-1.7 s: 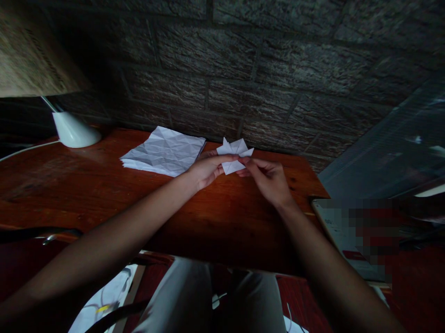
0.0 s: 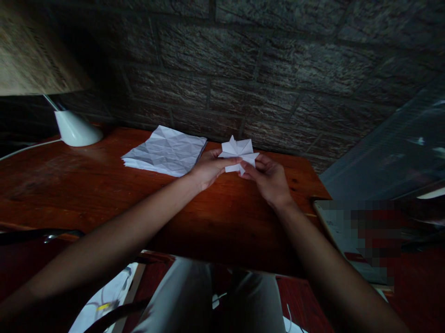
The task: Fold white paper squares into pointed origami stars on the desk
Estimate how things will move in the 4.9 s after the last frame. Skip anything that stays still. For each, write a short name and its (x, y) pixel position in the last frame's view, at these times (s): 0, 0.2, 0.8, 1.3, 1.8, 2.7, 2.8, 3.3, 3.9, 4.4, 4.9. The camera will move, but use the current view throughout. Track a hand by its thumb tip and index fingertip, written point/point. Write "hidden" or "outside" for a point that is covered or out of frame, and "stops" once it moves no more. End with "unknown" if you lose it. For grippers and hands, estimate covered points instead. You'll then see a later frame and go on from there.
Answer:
white folded origami star: (238, 154) (237, 155) (238, 155) (238, 154) (238, 153) (240, 153) (239, 153) (237, 157) (235, 159) (237, 160) (242, 165)
right hand: (240, 160)/(241, 157) (239, 160)/(240, 157) (237, 163)/(241, 157) (236, 164)/(240, 157) (237, 163)/(243, 157) (235, 167)/(240, 160) (240, 161)/(241, 161) (246, 156)/(239, 164) (247, 156)/(239, 166) (247, 157)/(246, 165) (247, 156)/(245, 163)

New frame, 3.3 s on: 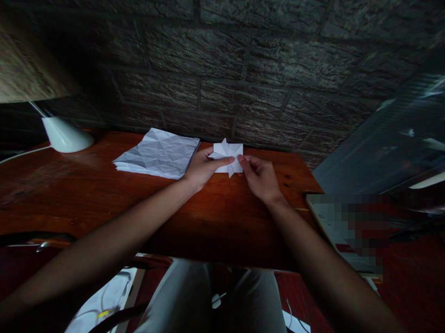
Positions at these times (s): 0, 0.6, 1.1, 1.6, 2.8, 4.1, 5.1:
white folded origami star: (228, 157) (227, 159) (229, 159) (233, 164) (236, 159) (237, 162) (236, 155)
left hand: (237, 159)/(232, 151) (236, 160)/(231, 153) (239, 159)/(232, 152) (235, 162)/(232, 153) (236, 156)/(233, 159) (231, 156)/(231, 152) (235, 173)/(237, 161)
right hand: (236, 155)/(231, 164) (237, 155)/(231, 165) (237, 156)/(238, 164) (238, 155)/(237, 162) (234, 161)/(237, 155) (241, 159)/(240, 156) (246, 150)/(248, 146)

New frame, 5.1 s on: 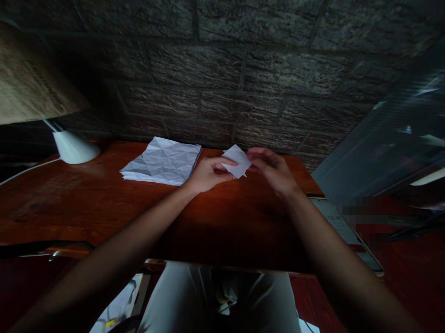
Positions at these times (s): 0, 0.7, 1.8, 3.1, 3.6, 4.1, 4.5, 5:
white folded origami star: (236, 161) (238, 162) (239, 171) (236, 175) (232, 172) (236, 167) (239, 160) (237, 171)
left hand: (235, 178)/(237, 166) (233, 167)/(231, 145) (234, 168)/(232, 155) (234, 171)/(234, 166) (230, 164)/(229, 162) (227, 157)/(226, 153) (233, 165)/(227, 162) (229, 168)/(232, 163)
right hand: (245, 156)/(247, 152) (241, 168)/(247, 152) (242, 164)/(245, 158) (239, 169)/(240, 164) (239, 168)/(241, 163) (241, 168)/(246, 165) (243, 164)/(254, 160) (244, 163)/(254, 151)

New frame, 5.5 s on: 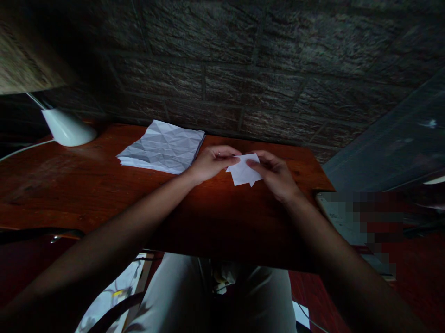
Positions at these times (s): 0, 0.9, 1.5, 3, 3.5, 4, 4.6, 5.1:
white folded origami star: (244, 169) (231, 166) stops
left hand: (241, 161)/(241, 156) (233, 146)/(232, 145) (240, 154)/(237, 150) stops
right hand: (244, 161)/(245, 157) (235, 168)/(234, 158) (238, 165)/(240, 157) (234, 165)/(241, 159) (236, 165)/(237, 158) stops

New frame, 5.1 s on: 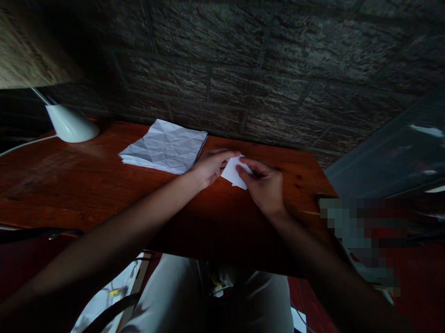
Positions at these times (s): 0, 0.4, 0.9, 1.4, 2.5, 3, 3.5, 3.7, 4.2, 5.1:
left hand: (243, 153)/(240, 154) (243, 153)/(241, 151) (246, 154)/(244, 149) (243, 151)/(243, 149) (244, 152)/(243, 151) (242, 151)/(241, 152) (239, 146)/(237, 154) (239, 140)/(233, 158) (247, 154)/(242, 156) (240, 147)/(238, 152)

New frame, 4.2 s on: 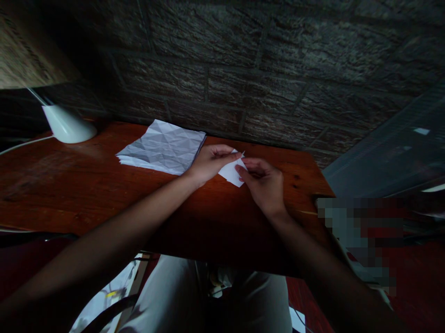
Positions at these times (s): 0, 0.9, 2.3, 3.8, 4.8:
white folded origami star: (233, 169) (230, 167) (233, 161) (242, 165) (243, 164)
left hand: (244, 155)/(240, 156) (237, 147)/(235, 153) (239, 147)/(234, 146) (243, 159)/(239, 155) (243, 157)/(238, 159)
right hand: (236, 165)/(238, 161) (236, 166)/(236, 164) (246, 158)/(247, 163) (246, 162)/(251, 156) (252, 156)/(250, 152)

